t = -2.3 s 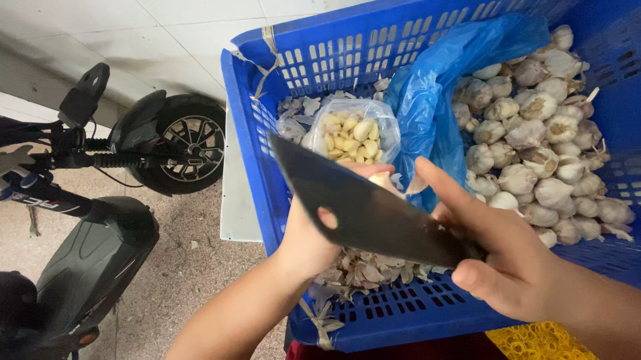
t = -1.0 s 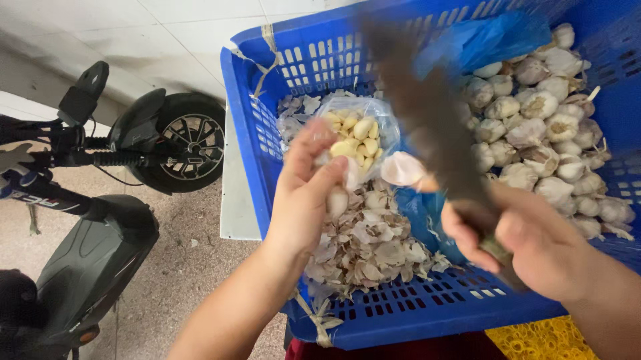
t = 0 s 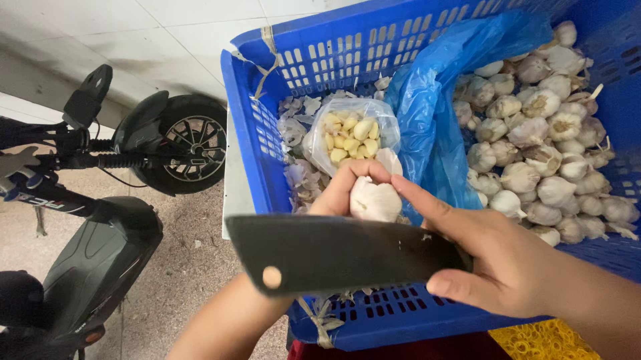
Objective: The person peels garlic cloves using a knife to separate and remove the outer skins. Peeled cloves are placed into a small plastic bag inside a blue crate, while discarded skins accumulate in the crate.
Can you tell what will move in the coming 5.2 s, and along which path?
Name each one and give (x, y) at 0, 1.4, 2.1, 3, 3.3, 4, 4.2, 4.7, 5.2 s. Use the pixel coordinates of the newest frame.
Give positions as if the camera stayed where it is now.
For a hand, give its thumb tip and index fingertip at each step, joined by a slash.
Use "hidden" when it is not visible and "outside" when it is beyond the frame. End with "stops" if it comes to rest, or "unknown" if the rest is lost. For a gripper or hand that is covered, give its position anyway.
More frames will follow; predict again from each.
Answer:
dark steel cleaver: (356, 255) (375, 262) (382, 156) (513, 128) (437, 138) (428, 138) (389, 212) (366, 217) (374, 199)
garlic bulb: (375, 200) (385, 218) (395, 209) (476, 205) (438, 209) (405, 219) (389, 232) (387, 197) (379, 209)
left hand: (385, 222)/(386, 176) (359, 285)/(374, 192) (396, 224)/(389, 192) (388, 263)/(389, 247) (401, 233)/(400, 212) (402, 225)/(411, 190) (376, 210)/(398, 194) (385, 215)/(370, 192) (383, 218)/(378, 169)
right hand: (429, 279)/(405, 180) (464, 301)/(416, 203) (459, 229)/(413, 199) (485, 203)/(443, 176) (451, 205)/(409, 188) (458, 223)/(414, 182) (459, 266)/(416, 183) (440, 266)/(404, 179) (460, 265)/(405, 188)

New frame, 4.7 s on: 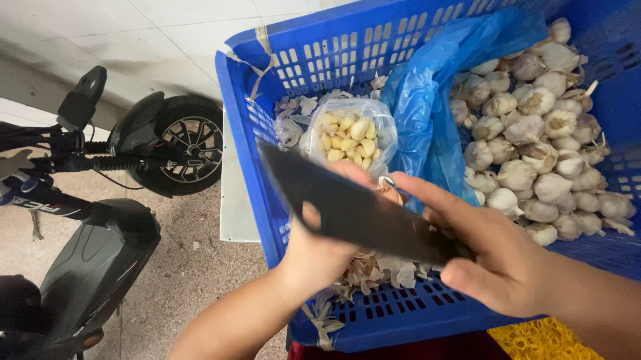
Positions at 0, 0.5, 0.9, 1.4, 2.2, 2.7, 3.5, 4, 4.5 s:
dark steel cleaver: (366, 215) (374, 197) (373, 196) (367, 197) (379, 167) (345, 238) (375, 191) (389, 196) (415, 143)
garlic bulb: (387, 195) (379, 207) (393, 206) (407, 202) (382, 208) (390, 204) (354, 199) (366, 211) (369, 202)
garlic clove: hidden hidden hidden hidden hidden hidden hidden (394, 211) (401, 193)
left hand: (385, 213)/(369, 190) (383, 216)/(377, 167) (383, 218)/(379, 192) (388, 224)/(386, 201) (398, 228)/(405, 192) (387, 229)/(390, 203) (371, 206)/(366, 169) (394, 230)/(383, 215) (396, 225)/(398, 180)
right hand: (439, 263)/(403, 176) (460, 262)/(405, 186) (473, 260)/(413, 179) (457, 259)/(415, 185) (476, 242)/(419, 178) (417, 285)/(405, 189) (460, 253)/(419, 186) (481, 261)/(421, 196) (491, 234)/(430, 214)

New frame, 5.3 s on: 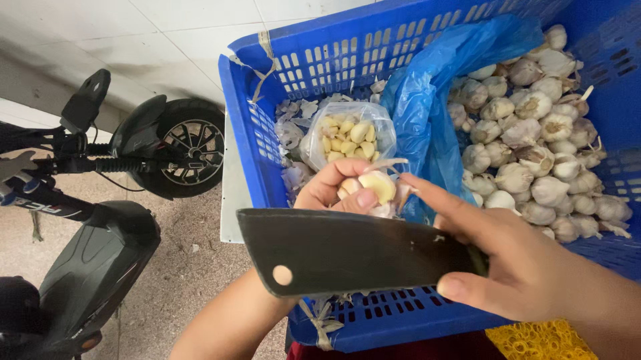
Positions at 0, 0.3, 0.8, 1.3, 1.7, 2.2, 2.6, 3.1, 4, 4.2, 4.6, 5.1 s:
dark steel cleaver: (361, 253) (357, 236) (472, 201) (381, 179) (350, 230) (344, 231) (416, 168) (416, 157) (386, 182) (387, 196) (389, 182) (404, 181)
garlic bulb: (361, 195) (355, 194) (346, 193) (370, 214) (389, 205) (386, 207) (365, 219) (370, 224) (366, 247) (364, 236) (362, 244) (360, 221)
garlic clove: (378, 186) (388, 197) (345, 155) hidden hidden hidden hidden hidden hidden hidden hidden hidden
garlic clove: hidden hidden hidden hidden hidden hidden hidden (380, 213) (380, 221) (382, 208) (383, 215) (366, 184)
left hand: (365, 195)/(366, 174) (350, 198)/(389, 188) (336, 157)/(350, 139) (363, 194)/(359, 140) (372, 211)/(374, 186) (378, 227)/(371, 197) (357, 195)/(374, 176) (376, 226)/(374, 201) (377, 230)/(378, 214) (379, 218)/(377, 202) (374, 223)/(377, 206) (372, 201)/(370, 168)
right hand: (442, 276)/(421, 189) (434, 273)/(413, 184) (493, 220)/(437, 164) (472, 235)/(427, 177) (427, 267)/(404, 184) (417, 272)/(400, 191) (489, 200)/(462, 271) (481, 215)/(419, 205) (462, 231)/(411, 227) (471, 248)/(403, 201) (470, 235)/(402, 239) (467, 242)/(405, 187)

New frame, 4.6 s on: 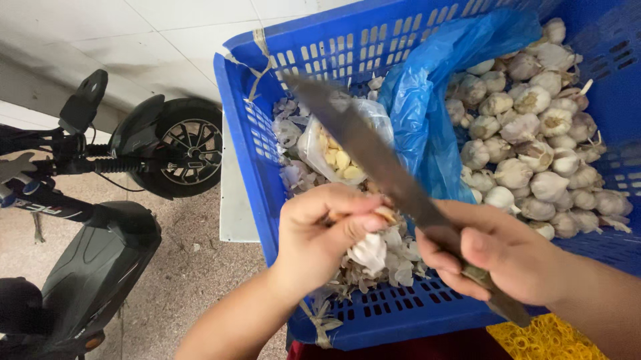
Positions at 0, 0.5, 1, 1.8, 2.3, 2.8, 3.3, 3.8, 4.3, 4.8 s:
dark steel cleaver: (391, 180) (406, 179) (359, 222) (344, 231) (459, 135) (369, 210) (403, 183) (393, 190) (393, 156) (450, 136)
garlic bulb: (363, 242) (361, 219) (371, 201) (355, 221) (344, 236) (373, 246) (359, 244) (371, 235) (370, 236) (357, 229)
garlic clove: (385, 213) (367, 181) hidden hidden (350, 196) (392, 205) (392, 215) (384, 194) (390, 192) (354, 184)
left hand: (376, 222)/(378, 204) (374, 199)/(371, 166) (372, 219)/(362, 184) (381, 222)/(375, 206) (358, 209)/(349, 186) (375, 228)/(373, 201) (382, 228)/(379, 209) (378, 207)/(388, 189) (386, 214)/(390, 174) (346, 187)/(369, 170)
right hand: (472, 233)/(404, 237) (470, 241)/(407, 185) (453, 264)/(406, 207) (429, 280)/(399, 202) (521, 194)/(476, 252) (463, 262)/(411, 192) (485, 236)/(460, 274) (465, 235)/(433, 250) (471, 233)/(420, 181) (506, 217)/(463, 238)

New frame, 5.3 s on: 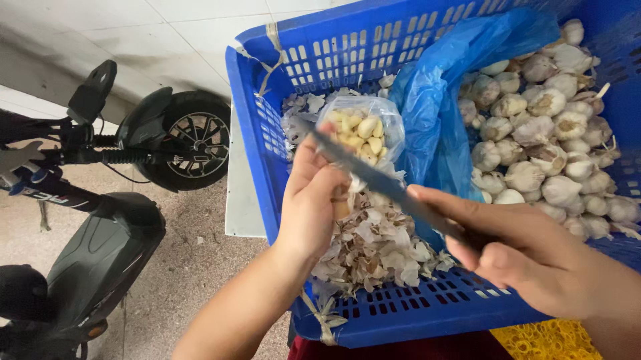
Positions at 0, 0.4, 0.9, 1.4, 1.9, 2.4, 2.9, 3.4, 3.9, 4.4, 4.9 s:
dark steel cleaver: (391, 190) (382, 229) (379, 202) (355, 237) (349, 254) (361, 187) (380, 175) (365, 208) (421, 150) (402, 156) (455, 236)
garlic bulb: (347, 200) (358, 182) (386, 231) (388, 234) (390, 237) (393, 240) (387, 232) (377, 246) (379, 225) (366, 221) (369, 230)
garlic clove: hidden hidden hidden hidden hidden hidden (389, 211) (398, 200) (405, 191) (407, 194) (384, 207)
left hand: (341, 168)/(332, 118) (354, 174)/(365, 160) (381, 204)/(399, 189) (388, 208)/(395, 219) (385, 244)/(398, 205) (384, 224)/(383, 218) (384, 212)/(383, 194) (375, 222)/(379, 208) (382, 214)/(385, 203) (388, 216)/(376, 190) (380, 223)/(372, 203)
right hand: (479, 243)/(429, 198) (494, 264)/(422, 222) (478, 252)/(427, 200) (439, 282)/(407, 197) (431, 297)/(409, 204) (465, 265)/(405, 207) (459, 243)/(410, 187) (456, 271)/(412, 196) (489, 217)/(450, 262) (483, 248)/(425, 185) (484, 265)/(414, 187)

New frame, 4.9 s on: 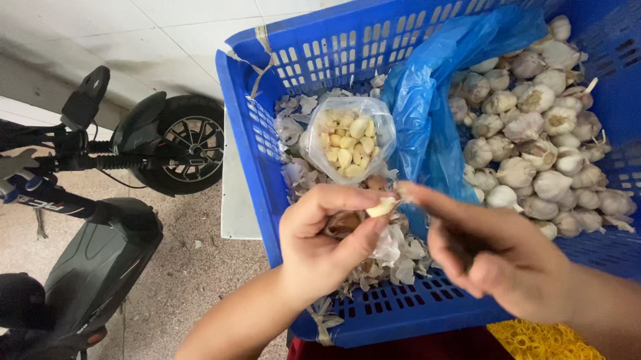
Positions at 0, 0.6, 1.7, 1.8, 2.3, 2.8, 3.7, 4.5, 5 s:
dark steel cleaver: (451, 235) (364, 198) (385, 186) (400, 173) (366, 193) (370, 199) (363, 274) (349, 262) (376, 213)
garlic bulb: (366, 230) (386, 240) (364, 211) (356, 191) (361, 156) (380, 176) (390, 218) (396, 208) (398, 200)
garlic clove: (381, 207) hidden hidden (352, 155) hidden hidden hidden hidden hidden
left hand: (377, 223)/(368, 203) (383, 219)/(378, 218) (361, 181)/(369, 168) (353, 169)/(351, 141) (343, 180)/(346, 143) (359, 181)/(379, 157) (374, 238)/(397, 197) (378, 223)/(409, 191) (388, 232)/(385, 188)
right hand: (480, 264)/(411, 187) (461, 268)/(402, 201) (468, 251)/(422, 189) (467, 238)/(424, 179) (447, 235)/(406, 200) (457, 244)/(423, 190) (453, 295)/(419, 204) (440, 301)/(423, 184) (474, 262)/(416, 182)

